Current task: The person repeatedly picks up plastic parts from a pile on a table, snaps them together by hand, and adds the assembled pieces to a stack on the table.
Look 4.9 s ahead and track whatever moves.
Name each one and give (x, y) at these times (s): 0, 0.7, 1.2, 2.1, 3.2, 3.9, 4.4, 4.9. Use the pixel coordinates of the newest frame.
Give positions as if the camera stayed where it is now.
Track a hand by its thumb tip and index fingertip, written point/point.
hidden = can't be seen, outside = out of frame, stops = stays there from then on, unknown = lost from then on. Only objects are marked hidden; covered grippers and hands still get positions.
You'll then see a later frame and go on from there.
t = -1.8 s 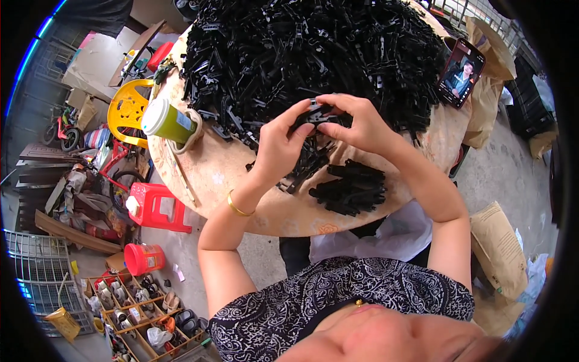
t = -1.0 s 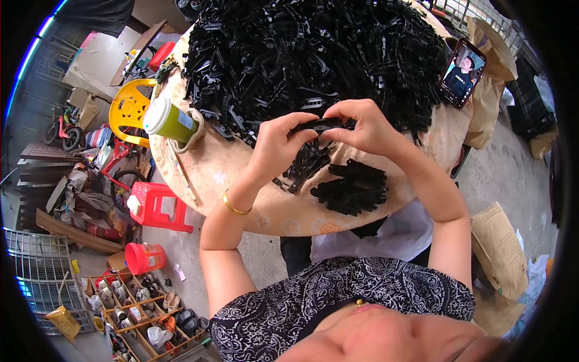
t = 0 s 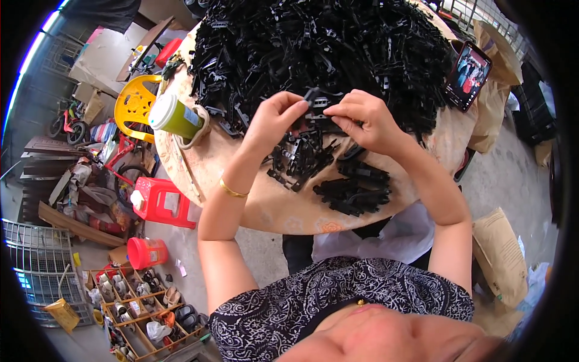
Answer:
black plastic clip body: (307, 101) (328, 120) (334, 139) hidden hidden hidden hidden hidden
black plastic clip insert: (320, 116) (336, 120) (339, 140) hidden hidden hidden hidden hidden
black plastic clip body: hidden hidden hidden (328, 100) (322, 101) (324, 114) hidden hidden
black plastic clip insert: hidden hidden hidden hidden (338, 104) (331, 116) hidden hidden
left hand: (304, 102)/(306, 106) (320, 128)/(318, 111) (329, 151)/(329, 133) (319, 114)/(321, 100) (325, 113)/(321, 98) (325, 127)/(327, 111) (310, 99)/(312, 92) (320, 106)/(326, 97)
right hand: (336, 121)/(330, 114) (334, 133)/(331, 109) (342, 121)/(331, 114) (343, 106)/(340, 85) (337, 111)/(339, 96) (336, 123)/(332, 112) (339, 133)/(333, 128) (338, 106)/(334, 75)

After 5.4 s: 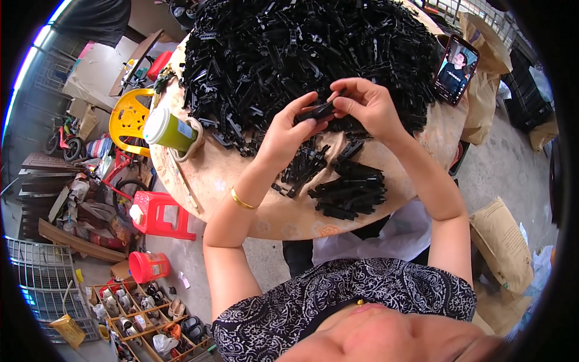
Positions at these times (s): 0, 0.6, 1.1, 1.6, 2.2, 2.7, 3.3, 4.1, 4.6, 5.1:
black plastic clip body: (314, 112) (315, 115) (330, 118) hidden hidden hidden hidden hidden hidden hidden
black plastic clip insert: (336, 101) (328, 114) (337, 118) hidden hidden hidden hidden hidden hidden hidden
black plastic clip body: hidden hidden hidden hidden (296, 98) (314, 105) (329, 113) hidden hidden hidden
black plastic clip insert: hidden hidden hidden hidden (321, 112) (321, 113) (336, 114) hidden hidden hidden
black plastic clip body: hidden hidden hidden hidden hidden hidden hidden (319, 110) (322, 98) (317, 102)
left hand: (313, 119)/(315, 96) (321, 121)/(320, 94) (319, 127)/(319, 110) (356, 195)/(367, 176) (289, 96)/(293, 86) (308, 106)/(314, 103) (317, 119)/(316, 105) (316, 113)/(320, 103) (318, 108)/(313, 95) (317, 115)/(317, 97)
right hand: (336, 97)/(331, 88) (329, 121)/(325, 95) (333, 127)/(331, 110) (327, 146)/(322, 140) (334, 112)/(331, 106) (332, 111)/(331, 105) (334, 124)/(331, 102) (333, 130)/(336, 125) (337, 102)/(333, 89) (329, 114)/(325, 101)

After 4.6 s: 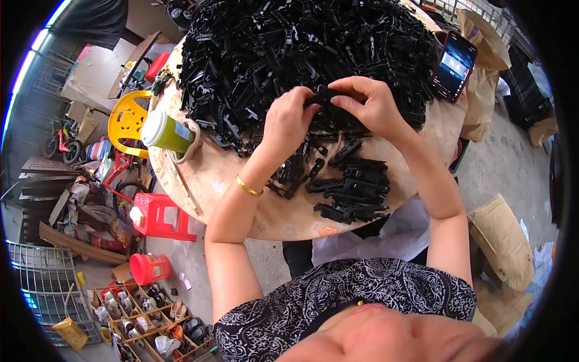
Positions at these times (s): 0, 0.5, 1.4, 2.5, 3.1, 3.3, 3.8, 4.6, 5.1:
black plastic clip body: (319, 97) (314, 101) (319, 111) hidden hidden hidden hidden hidden hidden
black plastic clip body: hidden hidden hidden hidden (307, 107) (309, 109) (312, 109) (323, 114) hidden
black plastic clip insert: hidden hidden hidden (328, 126) (327, 106) (325, 108) (327, 109) (331, 114) hidden
left hand: (316, 107)/(310, 94) (314, 115)/(314, 96) (313, 117)/(306, 103) (288, 92)/(272, 88) (309, 114)/(312, 96) (312, 116)/(316, 102) (303, 117)/(313, 101) (311, 119)/(313, 103) (350, 185)/(358, 163)
right hand: (335, 101)/(330, 88) (326, 113)/(322, 101) (325, 126)/(321, 102) (325, 133)/(322, 121) (334, 108)/(326, 95) (330, 111)/(324, 100) (330, 115)/(322, 106) (327, 125)/(326, 106) (322, 128)/(322, 120)

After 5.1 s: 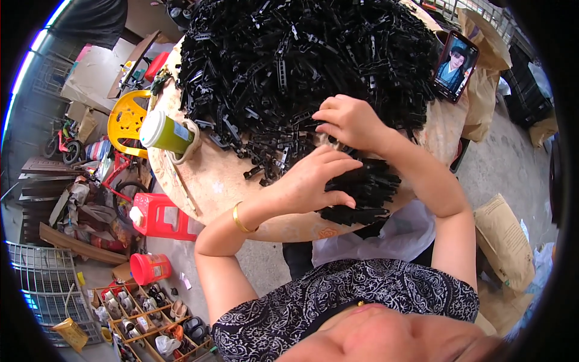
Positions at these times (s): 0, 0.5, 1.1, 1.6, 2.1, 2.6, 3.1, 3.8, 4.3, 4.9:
black plastic clip body: (280, 72) (280, 68) (306, 109) (324, 116) hidden hidden hidden hidden hidden hidden
black plastic clip body: hidden hidden hidden hidden hidden hidden (300, 119) (316, 115) (321, 119) (316, 126)
black plastic clip insert: hidden hidden hidden hidden hidden (325, 96) (308, 127) (325, 115) (329, 119) (324, 125)
left hand: (349, 186)/(357, 164) (287, 78)/(274, 69) (311, 120)/(306, 105) (311, 123)/(308, 110) (342, 182)/(347, 166) (301, 107)/(309, 99) (296, 101)/(303, 102) (310, 123)/(310, 107) (309, 126)/(312, 107) (313, 138)/(315, 119)
right hand: (320, 129)/(320, 120) (323, 114)/(322, 105) (322, 118)/(322, 103) (328, 126)/(327, 107) (338, 140)/(332, 131) (330, 101)/(330, 96) (323, 129)/(314, 119) (325, 132)/(318, 104) (325, 133)/(323, 109) (328, 128)/(323, 111)

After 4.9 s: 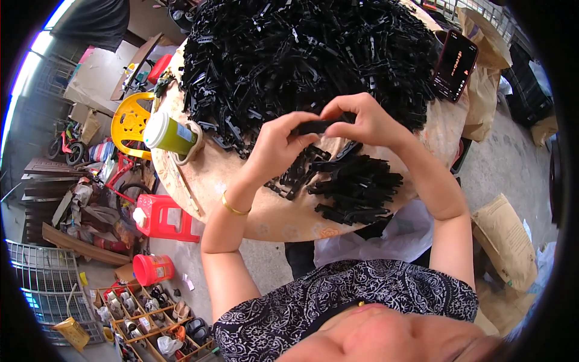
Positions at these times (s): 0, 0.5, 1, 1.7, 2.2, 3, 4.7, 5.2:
black plastic clip body: hidden hidden (304, 104) (307, 104) (325, 115) hidden hidden hidden
left hand: (314, 138)/(316, 120) (306, 127)/(304, 117) (293, 103)/(296, 95) (301, 108)/(312, 105) (312, 126)/(311, 115) (340, 188)/(345, 163) (307, 118)/(308, 104) (310, 126)/(308, 111)
right hand: (329, 128)/(324, 111) (322, 140)/(323, 134) (326, 117)/(320, 108) (327, 111)/(324, 102) (326, 130)/(322, 104) (319, 130)/(313, 120) (319, 123)/(317, 110) (323, 131)/(317, 111)

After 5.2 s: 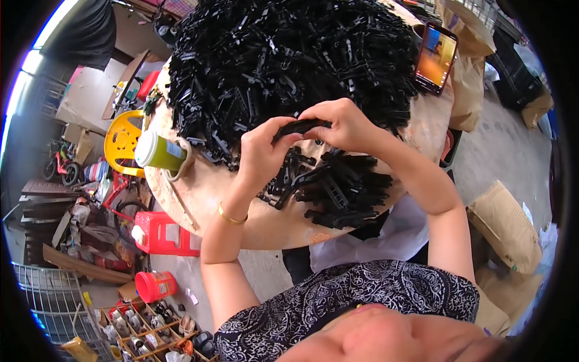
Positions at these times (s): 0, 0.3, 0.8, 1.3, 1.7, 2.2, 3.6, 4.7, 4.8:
black plastic clip body: hidden hidden hidden (276, 104) (296, 126) (300, 125) (330, 176) stops
black plastic clip insert: hidden hidden hidden hidden hidden hidden (305, 140) (301, 125) (305, 127)
left hand: (295, 134)/(292, 119) (297, 138)/(291, 122) (283, 111)/(273, 107) (270, 110)/(277, 106) (294, 128)/(298, 119) (298, 136)/(293, 119) (261, 120)/(268, 101) (292, 134)/(287, 112) (293, 138)/(289, 120)
right hand: (308, 138)/(301, 119) (308, 132)/(305, 123) (316, 136)/(317, 133) (308, 130)/(300, 115) (307, 133)/(300, 124) (310, 136)/(304, 118) (309, 147)/(294, 131) (304, 140)/(299, 118) (305, 140)/(301, 119)

